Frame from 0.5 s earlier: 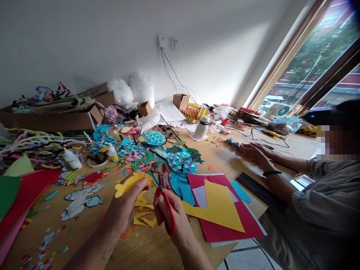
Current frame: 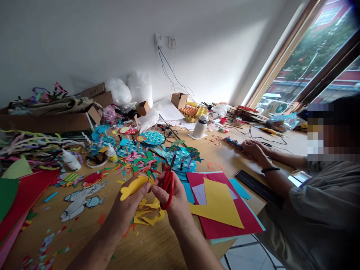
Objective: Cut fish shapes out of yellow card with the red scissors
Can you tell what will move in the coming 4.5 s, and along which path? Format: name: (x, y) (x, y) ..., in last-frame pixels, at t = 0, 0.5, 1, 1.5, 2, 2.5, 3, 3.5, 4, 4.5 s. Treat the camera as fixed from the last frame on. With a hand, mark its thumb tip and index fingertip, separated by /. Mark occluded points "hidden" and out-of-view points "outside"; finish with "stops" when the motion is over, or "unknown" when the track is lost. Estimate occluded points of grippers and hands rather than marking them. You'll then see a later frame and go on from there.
red scissors: (170, 178) (168, 183) (170, 179) (169, 178) (163, 184) (166, 202) (163, 213) (164, 214) stops
yellow card fish cutout: (135, 185) (142, 186) (136, 186) (137, 186) (139, 188) (130, 187) (130, 190) (131, 192) stops
right hand: (152, 186)/(160, 180) (153, 188)/(161, 186) (156, 184)/(161, 182) (154, 183)/(158, 181) (151, 187)/(155, 185) (157, 201)/(166, 208) (157, 210)/(167, 216) (159, 212)/(168, 218) (160, 213)/(170, 221) (161, 214)/(172, 222)

